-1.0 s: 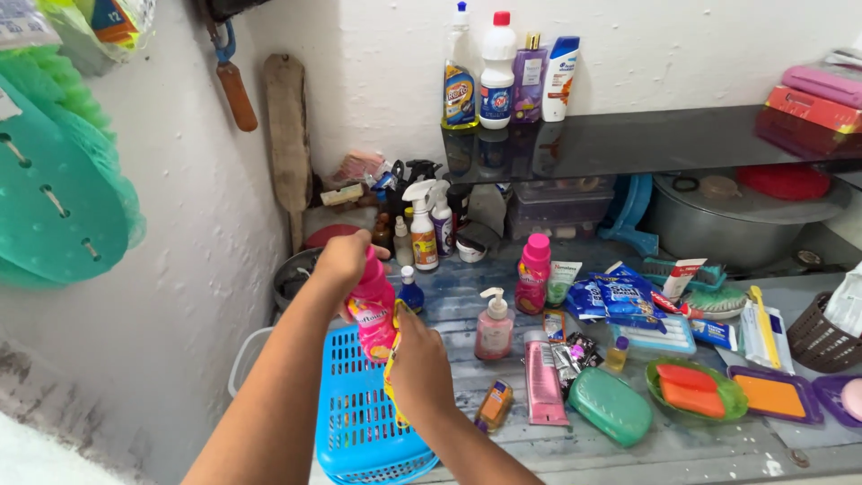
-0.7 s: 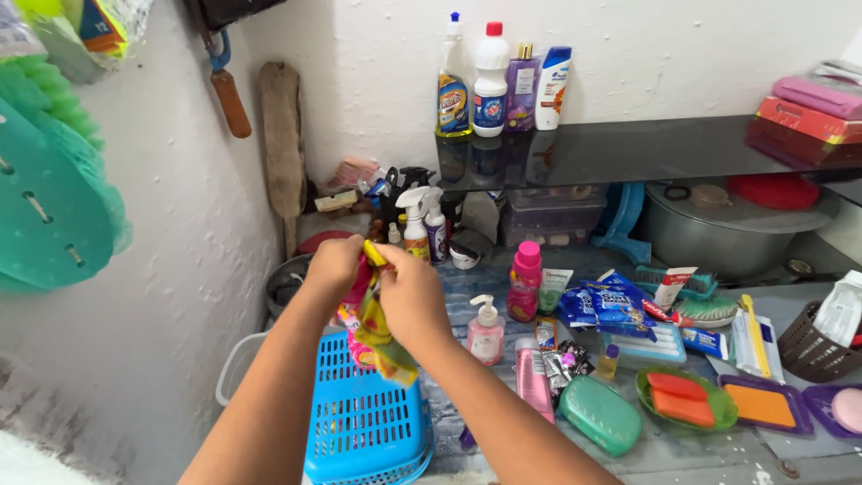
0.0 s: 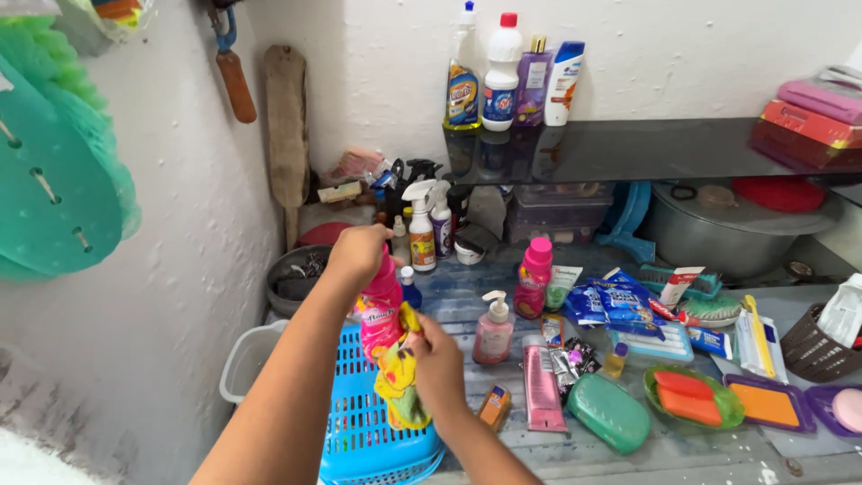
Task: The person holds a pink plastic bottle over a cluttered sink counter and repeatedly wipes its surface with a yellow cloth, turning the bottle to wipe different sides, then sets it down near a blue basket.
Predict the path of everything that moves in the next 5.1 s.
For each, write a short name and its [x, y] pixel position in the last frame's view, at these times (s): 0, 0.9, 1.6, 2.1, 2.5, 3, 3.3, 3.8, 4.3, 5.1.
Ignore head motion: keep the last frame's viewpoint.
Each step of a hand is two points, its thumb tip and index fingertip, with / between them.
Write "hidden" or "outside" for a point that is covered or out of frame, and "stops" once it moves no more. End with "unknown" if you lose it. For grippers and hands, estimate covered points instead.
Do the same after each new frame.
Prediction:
pink plastic bottle: [380, 304] [398, 299] [403, 292] [407, 307] [406, 308] [405, 308] [400, 308] [401, 310] [403, 315] [399, 321]
yellow patterned cloth: [400, 375] [387, 319] [377, 331] [403, 382] [464, 285] [432, 334] [427, 350] [500, 354] [456, 323] [405, 387]
left hand: [384, 230]/[395, 236] [396, 225]/[409, 234] [404, 234]/[425, 240] [417, 234]/[431, 236] [420, 235]/[430, 227] [425, 234]/[427, 207] [418, 233]/[424, 232] [434, 246]/[405, 243] [426, 249]/[413, 247] [425, 233]/[421, 248]
right hand: [408, 327]/[408, 308] [424, 263]/[404, 249] [423, 264]/[404, 247] [426, 344]/[441, 325] [484, 273]/[468, 268] [461, 289]/[437, 285] [442, 306]/[422, 304] [549, 334]/[525, 322] [498, 303]/[474, 292] [427, 335]/[426, 316]

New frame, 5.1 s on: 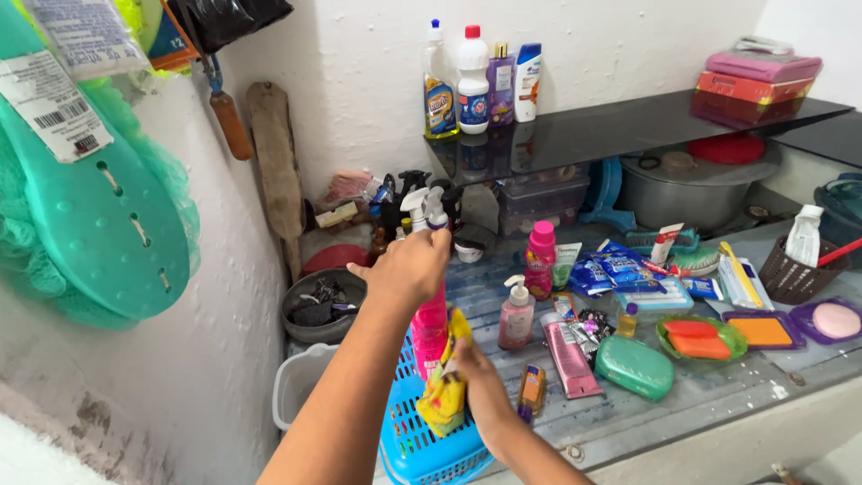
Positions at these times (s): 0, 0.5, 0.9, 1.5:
left hand: [441, 233]/[434, 249] [427, 239]/[417, 223] [423, 241]/[422, 228] [419, 233]/[409, 221]
right hand: [457, 330]/[447, 315] [456, 315]/[430, 318] [448, 287]/[419, 302] [447, 313]/[425, 327]

